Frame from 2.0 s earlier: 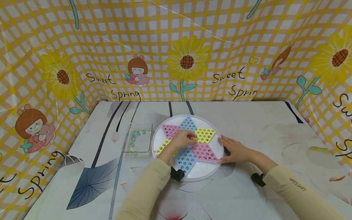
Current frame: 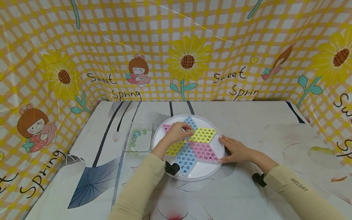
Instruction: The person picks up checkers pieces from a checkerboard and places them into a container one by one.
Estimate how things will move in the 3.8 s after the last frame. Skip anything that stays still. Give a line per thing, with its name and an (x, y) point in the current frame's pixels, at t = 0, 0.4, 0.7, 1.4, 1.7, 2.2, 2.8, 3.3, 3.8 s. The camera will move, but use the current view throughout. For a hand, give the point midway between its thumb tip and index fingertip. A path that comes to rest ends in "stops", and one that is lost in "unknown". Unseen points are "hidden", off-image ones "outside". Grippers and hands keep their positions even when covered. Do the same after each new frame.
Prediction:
green glass marble: (193, 131) (187, 127) (176, 124) (152, 121) (145, 122) (136, 126) (133, 130) (132, 133) (142, 143)
left hand: (202, 132) (197, 128) (186, 124) (162, 122) (156, 123) (147, 126) (144, 130) (143, 132) (141, 131)

